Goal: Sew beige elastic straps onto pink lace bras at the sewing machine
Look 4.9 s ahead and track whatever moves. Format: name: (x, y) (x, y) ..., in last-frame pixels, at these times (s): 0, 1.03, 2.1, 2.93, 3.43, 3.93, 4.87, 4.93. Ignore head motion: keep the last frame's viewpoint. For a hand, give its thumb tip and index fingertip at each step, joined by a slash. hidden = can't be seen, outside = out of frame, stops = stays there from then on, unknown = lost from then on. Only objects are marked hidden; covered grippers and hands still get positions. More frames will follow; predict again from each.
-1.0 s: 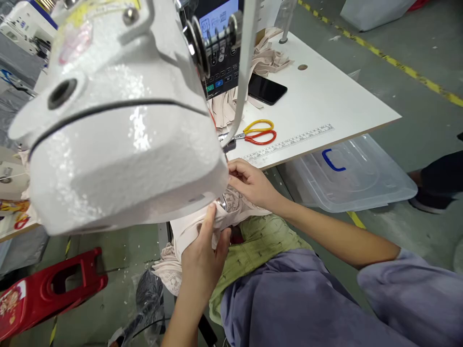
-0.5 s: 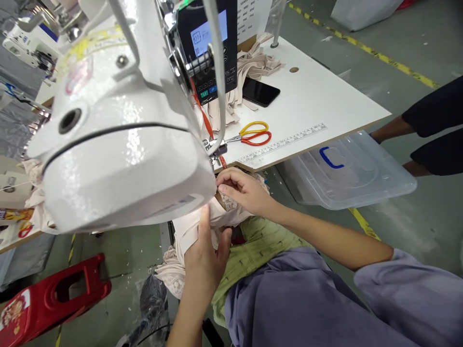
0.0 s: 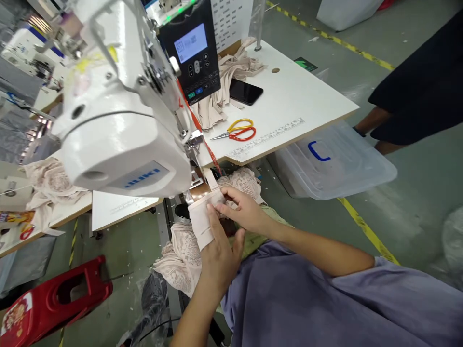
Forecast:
pink lace bra: (205, 214) (225, 224) (269, 237) (212, 248) (192, 252) (186, 242) stops
pink lace bra: (242, 183) (242, 183) (242, 183) (242, 183) (242, 183) (243, 268) (250, 220) (252, 217)
left hand: (237, 230)/(206, 205) (225, 237)/(230, 242) unknown
right hand: (214, 205)/(213, 200) (237, 229)/(239, 231) (289, 223)/(260, 222) unknown

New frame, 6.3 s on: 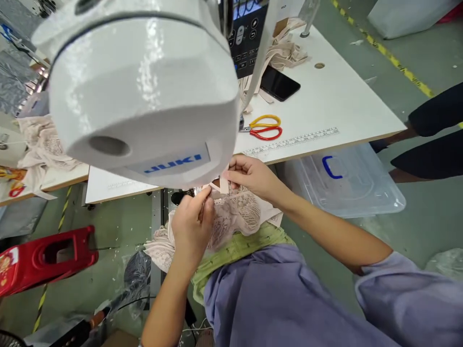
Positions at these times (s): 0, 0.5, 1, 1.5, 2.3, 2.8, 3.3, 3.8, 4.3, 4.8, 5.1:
pink lace bra: (231, 214) (235, 231) (235, 222) (232, 219) (232, 218) (226, 215) stops
beige elastic strap: (221, 185) (214, 191) (216, 193) (217, 186) (221, 185) (218, 185) (216, 188) (220, 185) hidden hidden hidden
left hand: (209, 203)/(208, 189) (212, 210)/(215, 197) (218, 213)/(224, 202) (213, 200)/(218, 193) (213, 197)/(219, 192) (205, 205)/(210, 197) (207, 204)/(211, 197) (210, 204)/(213, 194) (203, 201)/(208, 190) (204, 197)/(208, 191) (203, 197)/(208, 190)
right hand: (221, 175)/(225, 177) (211, 167)/(211, 166) (211, 168)/(211, 167) (211, 166)/(209, 165) (213, 164)/(212, 164) (211, 164)/(211, 162) (212, 163)/(212, 162) (213, 161)/(212, 161) (211, 163)/(212, 165) (213, 161)/(210, 162) (211, 160)/(210, 161)

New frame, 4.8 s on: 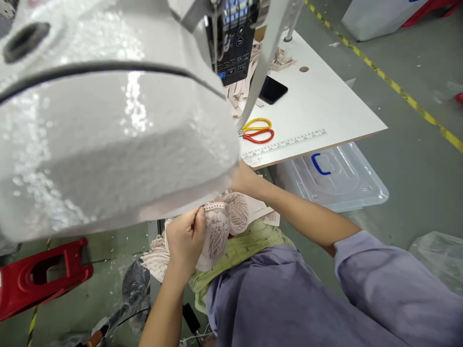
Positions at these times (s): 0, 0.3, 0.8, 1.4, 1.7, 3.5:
pink lace bra: (224, 220) (225, 220) (225, 220) (227, 217) (230, 214) (250, 216)
left hand: (200, 210)/(205, 203) (200, 210)/(204, 202) (198, 212)/(203, 202) (194, 209)/(198, 201) (197, 209)/(199, 200) (197, 223)/(198, 219)

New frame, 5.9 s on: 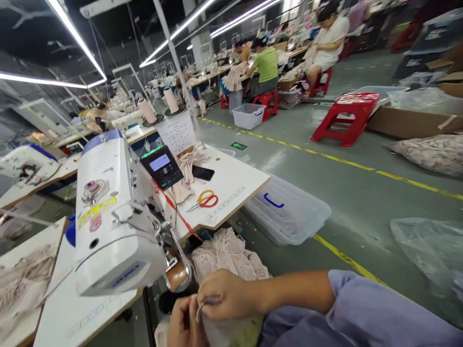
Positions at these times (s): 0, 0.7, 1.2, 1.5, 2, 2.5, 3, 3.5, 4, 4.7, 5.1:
pink lace bra: (228, 328) (208, 309) (207, 312) (205, 310) (195, 293) (190, 295) (196, 281) (194, 278) (196, 279) (195, 283) outside
beige elastic strap: (205, 304) (200, 289) (203, 292) (199, 286) (182, 271) (181, 275) hidden hidden hidden (172, 281) (170, 315)
right hand: (204, 308)/(202, 311) (199, 292)/(198, 298) (201, 298)/(201, 305) (193, 289)/(193, 293) (181, 273)/(187, 278) (185, 276)/(179, 271) (185, 262)/(175, 263) (180, 260)/(170, 260) (180, 261)/(170, 258) (188, 268)/(189, 264) (175, 341)/(175, 334)

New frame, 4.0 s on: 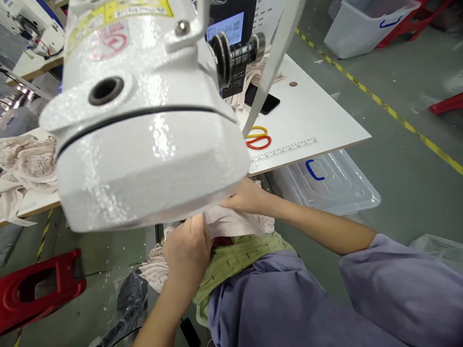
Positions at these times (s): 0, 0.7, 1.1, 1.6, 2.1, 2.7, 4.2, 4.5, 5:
pink lace bra: (233, 222) (230, 224) (209, 280) (212, 252) (222, 257) (241, 247) (219, 255) (231, 248) (232, 246)
beige elastic strap: hidden (201, 213) (196, 244) (202, 238) (204, 239) hidden (199, 234) (185, 222) hidden
red and yellow scissors: (255, 139) (255, 139) (255, 139) (255, 139) (255, 139) (255, 151) (237, 251) (259, 208) (256, 142)
left hand: (199, 223)/(202, 210) (202, 223)/(199, 223) (190, 254)/(198, 258) (195, 238)/(202, 241) (199, 239)/(208, 242) (208, 232)/(212, 240) (198, 234)/(203, 245) (194, 236)/(195, 228) (214, 239)/(213, 245)
right hand: (217, 196)/(203, 189) (224, 207)/(223, 202) (204, 274)/(197, 259) (205, 246)/(204, 243) (208, 242)/(201, 240) (260, 150)/(255, 142) (239, 250)/(229, 235) (258, 208)/(252, 196) (242, 259)/(229, 234)

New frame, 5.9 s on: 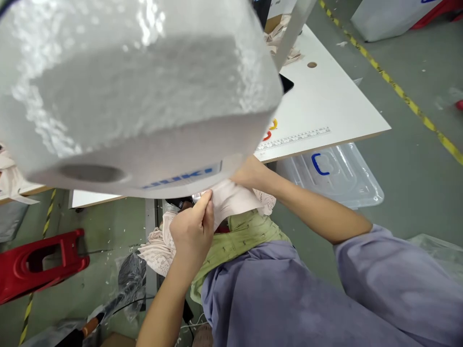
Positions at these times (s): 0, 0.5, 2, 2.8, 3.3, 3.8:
pink lace bra: (233, 201) (235, 200) (238, 202) (233, 218) (279, 221) (271, 237)
left hand: (209, 205)/(209, 191) (208, 205)/(209, 193) (208, 205)/(210, 197) (175, 217)/(175, 213) (220, 204)/(213, 191) (260, 216)/(261, 219)
right hand: (210, 167)/(213, 166) (209, 166)/(213, 165) (215, 167)/(216, 168) (274, 204)/(283, 208) (288, 212)/(290, 213) (266, 72)/(256, 71)

